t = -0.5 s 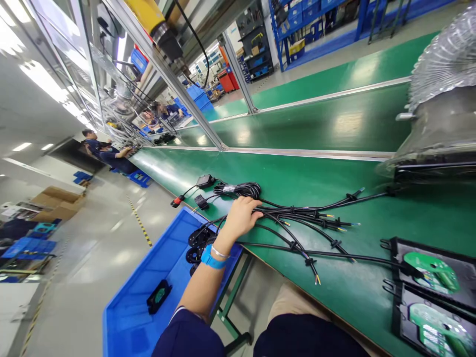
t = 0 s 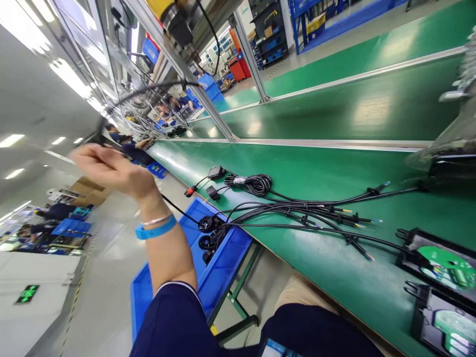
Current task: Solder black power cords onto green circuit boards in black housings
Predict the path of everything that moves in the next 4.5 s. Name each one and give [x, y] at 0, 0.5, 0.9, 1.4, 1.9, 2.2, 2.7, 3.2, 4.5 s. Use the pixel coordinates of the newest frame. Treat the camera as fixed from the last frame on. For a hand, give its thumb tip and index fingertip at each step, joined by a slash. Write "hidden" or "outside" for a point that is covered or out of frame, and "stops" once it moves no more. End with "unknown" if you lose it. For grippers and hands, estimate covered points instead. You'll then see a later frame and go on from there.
black power cord with plug: [123, 99] [286, 192] [328, 187] [352, 194] [361, 199] [350, 197] [357, 197] [357, 196] [344, 190]
left hand: [121, 148]/[157, 142] [338, 214]/[338, 215] [377, 319]/[430, 353] [447, 334]/outside outside outside outside outside [459, 342]/[468, 348]

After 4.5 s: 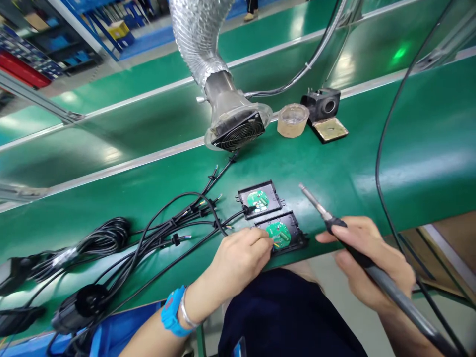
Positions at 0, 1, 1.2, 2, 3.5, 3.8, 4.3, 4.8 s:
grey soldering iron: [376, 276] [351, 285] [350, 285] [359, 290] [327, 259] [367, 259] [348, 256] [346, 253]
left hand: [269, 248]/[273, 246] [273, 241]/[274, 241] [272, 240]/[274, 239] [270, 238]/[271, 240] stops
right hand: [336, 251]/[331, 232] [320, 265]/[303, 255] [319, 265]/[301, 256] [329, 270]/[310, 266] [299, 239]/[297, 233] [330, 249]/[324, 235] [317, 250]/[305, 247] [317, 247]/[305, 244]

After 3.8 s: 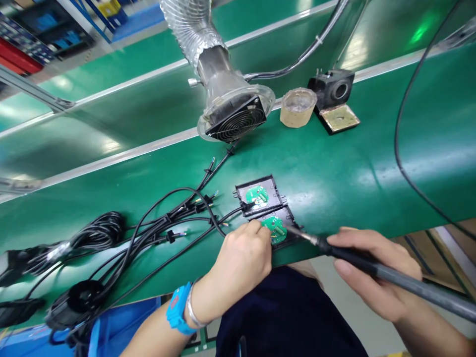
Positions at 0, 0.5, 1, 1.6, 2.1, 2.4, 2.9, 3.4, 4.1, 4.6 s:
grey soldering iron: [379, 271] [356, 265] [354, 261] [353, 276] [338, 255] [329, 258] [327, 261] [326, 262] [374, 258] [346, 235]
right hand: [335, 255]/[330, 239] [321, 255]/[307, 252] [321, 252]/[307, 249] [320, 262]/[305, 258] [306, 241]/[300, 225] [293, 242]/[293, 227] [291, 245]/[292, 230] [296, 243]/[289, 232] [333, 256]/[313, 239] [320, 244]/[304, 243]

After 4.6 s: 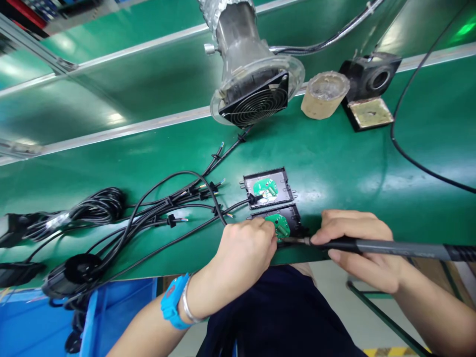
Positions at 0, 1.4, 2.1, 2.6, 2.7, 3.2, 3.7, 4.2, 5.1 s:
grey soldering iron: [368, 246] [366, 238] [370, 236] [371, 235] [371, 235] [370, 237] [372, 236] [405, 241] [372, 230]
right hand: [334, 250]/[317, 247] [333, 242]/[321, 251] [333, 238]/[319, 246] [336, 238]/[324, 246] [336, 238]/[323, 246] [335, 241]/[322, 251] [336, 240]/[324, 255] [355, 243]/[349, 255] [331, 236]/[325, 254]

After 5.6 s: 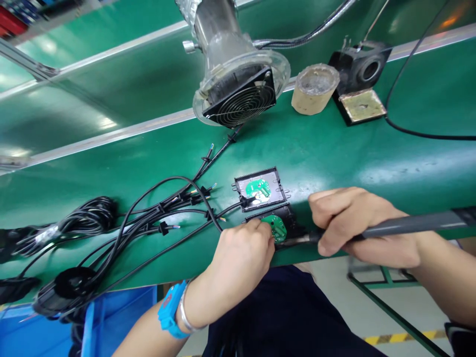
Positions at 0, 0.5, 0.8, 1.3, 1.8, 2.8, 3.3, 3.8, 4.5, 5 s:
grey soldering iron: [383, 228] [367, 226] [363, 225] [390, 209] [397, 120] hidden hidden hidden [326, 221] [373, 219]
black power cord with plug: [158, 182] [157, 185] [158, 184] [157, 184] [152, 193] [99, 256] [216, 262] stops
coiled black cable: [73, 223] [73, 223] [73, 223] [73, 223] [73, 223] [73, 223] [78, 228] [60, 224] outside outside
left hand: [267, 236]/[266, 243] [267, 236]/[266, 242] [267, 236]/[266, 243] [265, 237]/[267, 242] [273, 245]/[268, 244] outside [76, 249]/[71, 219] [20, 216]/[57, 199] [109, 165]/[128, 153] [242, 208]/[256, 179]
right hand: [331, 234]/[329, 258] [332, 239]/[318, 239] [327, 237]/[314, 239] [349, 228]/[333, 222] [361, 106]/[362, 83] unknown

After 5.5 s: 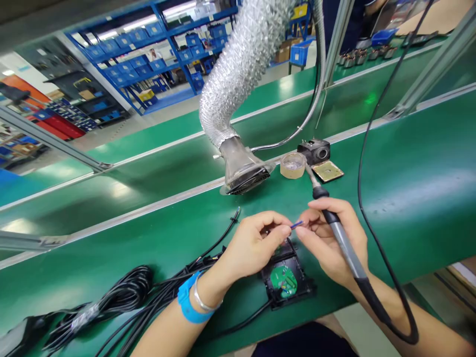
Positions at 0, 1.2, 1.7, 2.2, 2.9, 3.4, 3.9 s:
grey soldering iron: [338, 231] [340, 252] [328, 250] [326, 246] [332, 264] [327, 255] [314, 256]
coiled black cable: [108, 301] [132, 279] [138, 274] [139, 273] stops
left hand: [293, 229]/[295, 232] [266, 239]/[272, 242] stops
right hand: [300, 229]/[310, 208] [318, 248]/[304, 236] [310, 247]/[295, 240] [309, 243]/[295, 237] [314, 256]/[298, 246] [305, 244]/[295, 229] [294, 247]/[287, 236]

